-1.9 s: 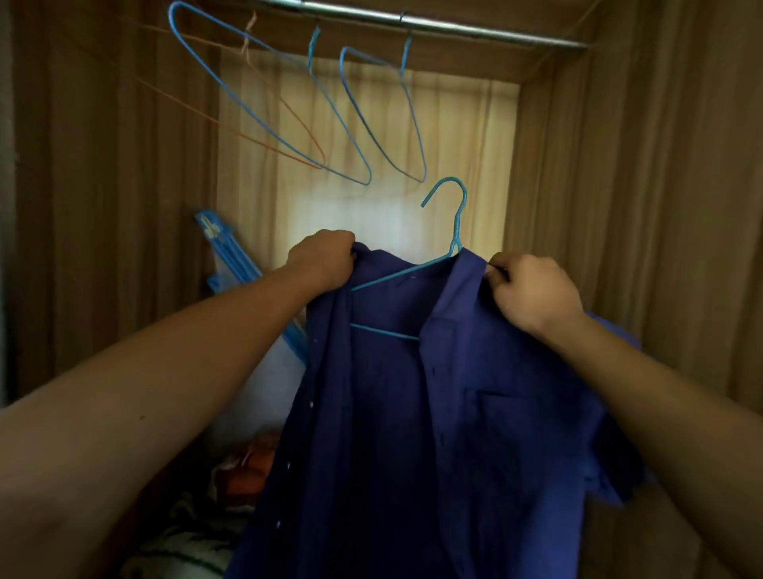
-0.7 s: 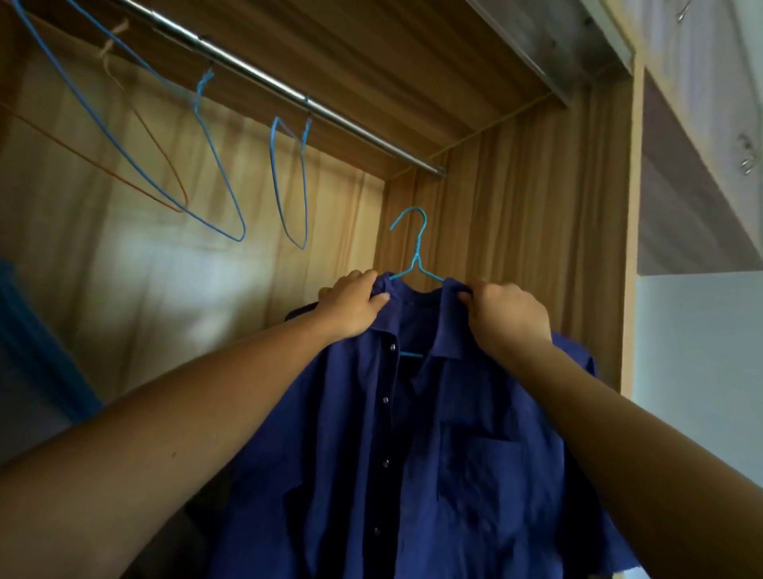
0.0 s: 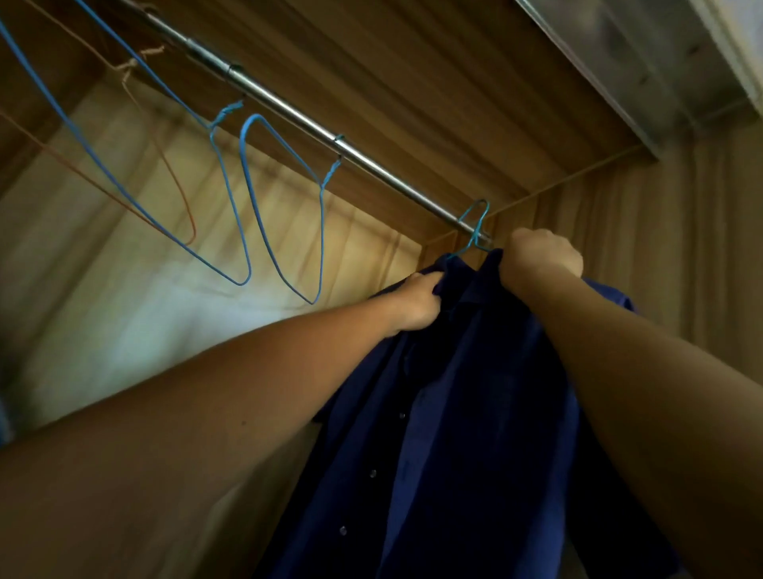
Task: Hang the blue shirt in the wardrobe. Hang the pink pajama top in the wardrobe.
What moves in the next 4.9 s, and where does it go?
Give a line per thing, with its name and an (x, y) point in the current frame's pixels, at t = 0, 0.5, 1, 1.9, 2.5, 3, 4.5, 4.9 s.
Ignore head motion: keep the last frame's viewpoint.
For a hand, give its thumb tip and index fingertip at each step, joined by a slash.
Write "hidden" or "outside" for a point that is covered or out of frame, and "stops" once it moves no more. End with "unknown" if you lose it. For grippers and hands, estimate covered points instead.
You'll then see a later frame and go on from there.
blue short-sleeved shirt: (465, 436) (471, 435) (481, 466) (465, 477) (465, 477) (465, 477) hidden hidden
teal wire hanger: (473, 245) (461, 264) (463, 256) hidden hidden hidden hidden hidden
left hand: (436, 298)/(451, 285) (415, 304)/(429, 291) (416, 333)/(424, 312) outside outside unknown
right hand: (522, 265)/(519, 257) (506, 280)/(500, 272) (462, 336)/(463, 324) outside outside unknown

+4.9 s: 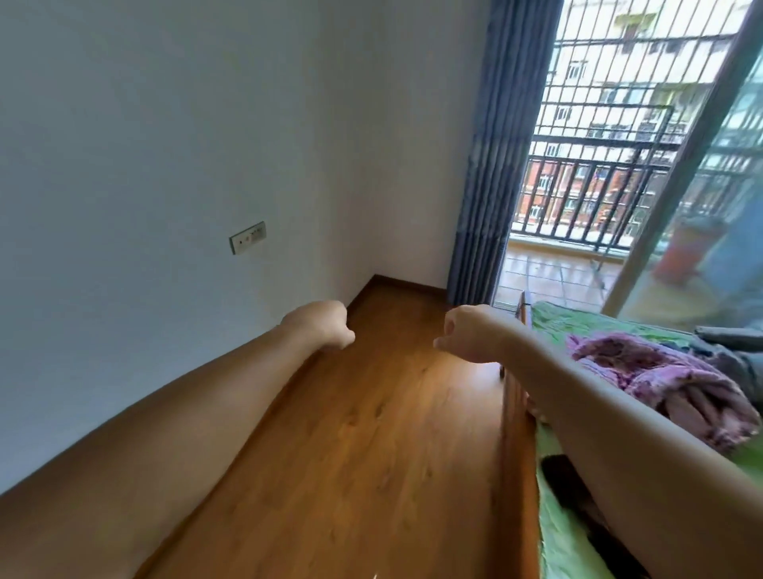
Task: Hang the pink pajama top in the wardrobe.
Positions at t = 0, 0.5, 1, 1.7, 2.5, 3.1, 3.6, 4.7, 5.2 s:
pink floral pajama top: (668, 388) (668, 388) (668, 388) (668, 388) (637, 364) (638, 359) (684, 296) (759, 242) outside
left hand: (343, 333)/(337, 335) (487, 257)/(482, 259) (554, 258)/(553, 258) (618, 298)/(616, 300) (651, 368)/(681, 373) (666, 364)/(655, 361) (712, 268)/(732, 270) outside outside
right hand: (430, 339)/(448, 339) (562, 277)/(574, 280) (620, 287)/(634, 295) (674, 339)/(686, 348) (711, 385)/(726, 381) (714, 373)/(712, 368) outside outside outside

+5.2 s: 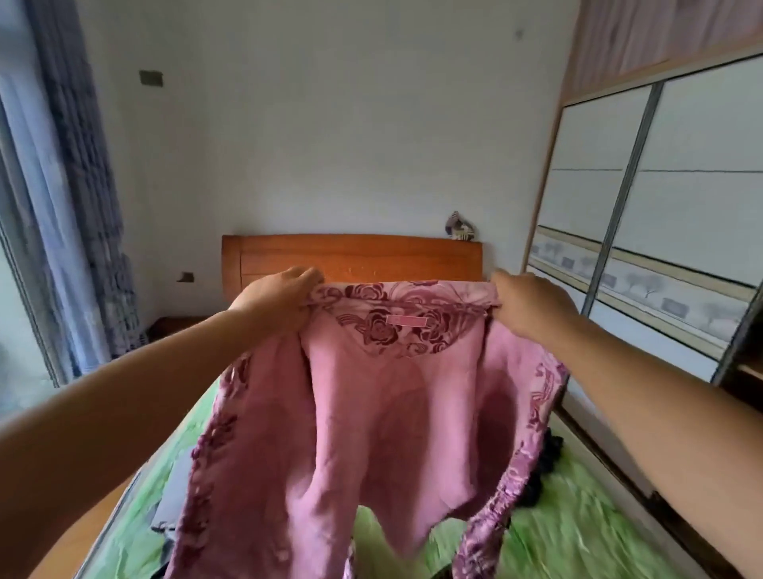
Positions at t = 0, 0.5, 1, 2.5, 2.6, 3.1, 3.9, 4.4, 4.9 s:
pink floral pajama top: (376, 424) (518, 479) outside outside outside outside outside outside outside
left hand: (309, 308)/(321, 280) (440, 355)/(439, 324) outside outside outside outside outside outside outside
right hand: (497, 308)/(501, 289) (675, 354)/(676, 334) outside outside outside outside outside outside outside

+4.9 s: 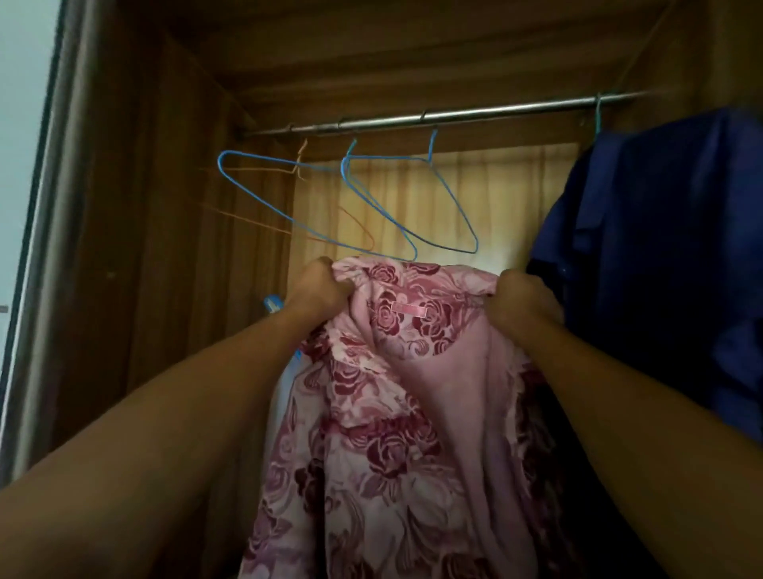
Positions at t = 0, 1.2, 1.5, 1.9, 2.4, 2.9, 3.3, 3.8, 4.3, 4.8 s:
pink floral pajama top: (405, 430) (309, 515) (309, 515) (309, 515) (309, 515) (309, 515) (309, 515) (309, 515) outside outside
blue wire hanger: (415, 201) (415, 201) (415, 201) (415, 201) (442, 185) (438, 301) (397, 379) (351, 470) (381, 492) (380, 470)
left hand: (352, 283)/(335, 281) (353, 432)/(343, 402) (377, 299)/(364, 277) (366, 157)/(347, 150) (375, 142)/(384, 131) (371, 187)/(386, 197) (326, 310)/(311, 315) (362, 427)/(352, 431) (385, 444)/(384, 455) (377, 424)/(370, 435)
right hand: (495, 300)/(503, 293) (407, 407)/(425, 401) (420, 278)/(438, 276) (434, 256)/(451, 256) (483, 273)/(491, 284) (479, 324)/(500, 331) (421, 390)/(415, 386) (407, 476)/(417, 456) (433, 429)/(439, 440) (446, 416)/(452, 419)

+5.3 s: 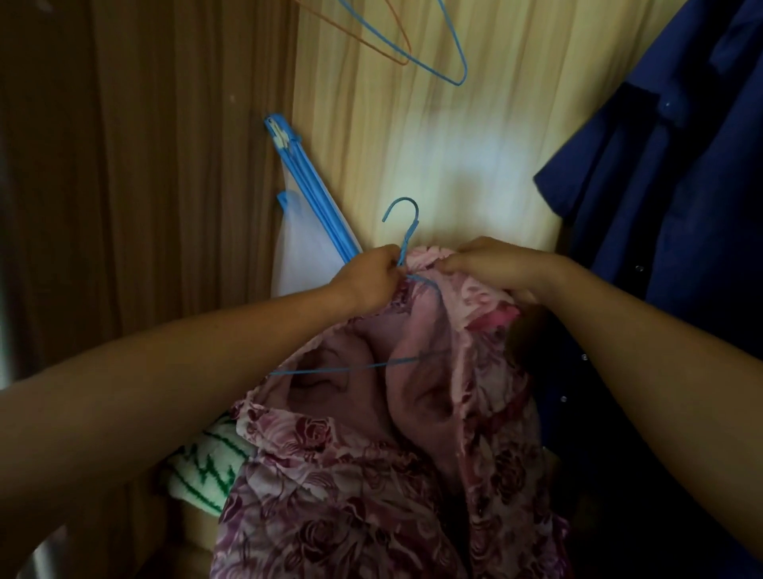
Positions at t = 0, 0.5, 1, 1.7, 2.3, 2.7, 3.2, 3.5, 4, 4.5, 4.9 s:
pink floral pajama top: (393, 442) (400, 440) (404, 428) (458, 275) (530, 186) (642, 149) (734, 112) (704, 140) (650, 167) (647, 205) (663, 191)
blue wire hanger: (391, 316) (402, 322) (419, 312) (473, 127) outside outside outside outside outside outside outside
left hand: (401, 266)/(394, 276) (319, 306)/(332, 302) (287, 273)/(295, 279) (403, 183)/(407, 132) (482, 66)/(486, 14) outside outside (612, 11)/outside (591, 32)/outside (520, 142)/(536, 100) (418, 289)/(406, 282)
right hand: (434, 268)/(442, 283) (431, 302)/(428, 280) (447, 297)/(447, 269) (500, 130)/(517, 118) (658, 19)/(689, 10) outside outside outside outside (554, 155)/(566, 154) (481, 283)/(491, 287)

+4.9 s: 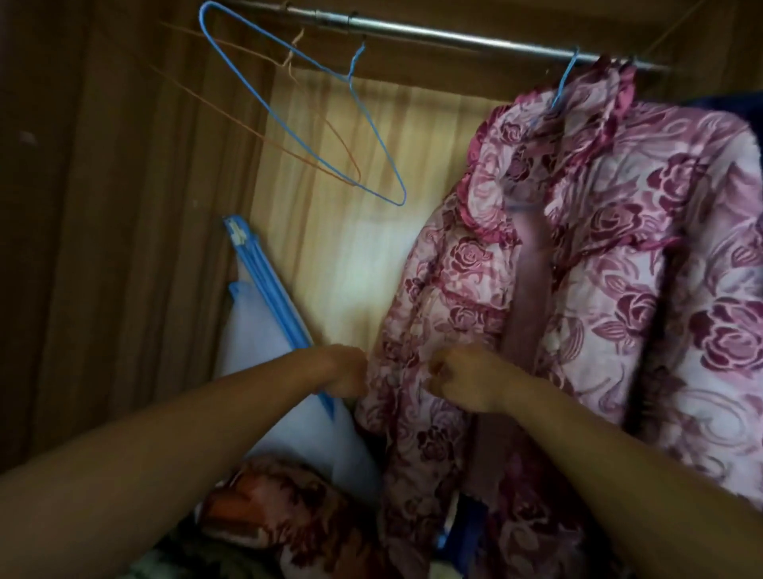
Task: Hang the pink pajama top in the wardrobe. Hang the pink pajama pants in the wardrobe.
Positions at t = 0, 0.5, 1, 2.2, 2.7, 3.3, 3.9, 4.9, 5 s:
left hand: (369, 386)/(358, 377) (225, 508)/(193, 526) unknown
right hand: (427, 383)/(436, 385) (291, 521)/(309, 511) unknown

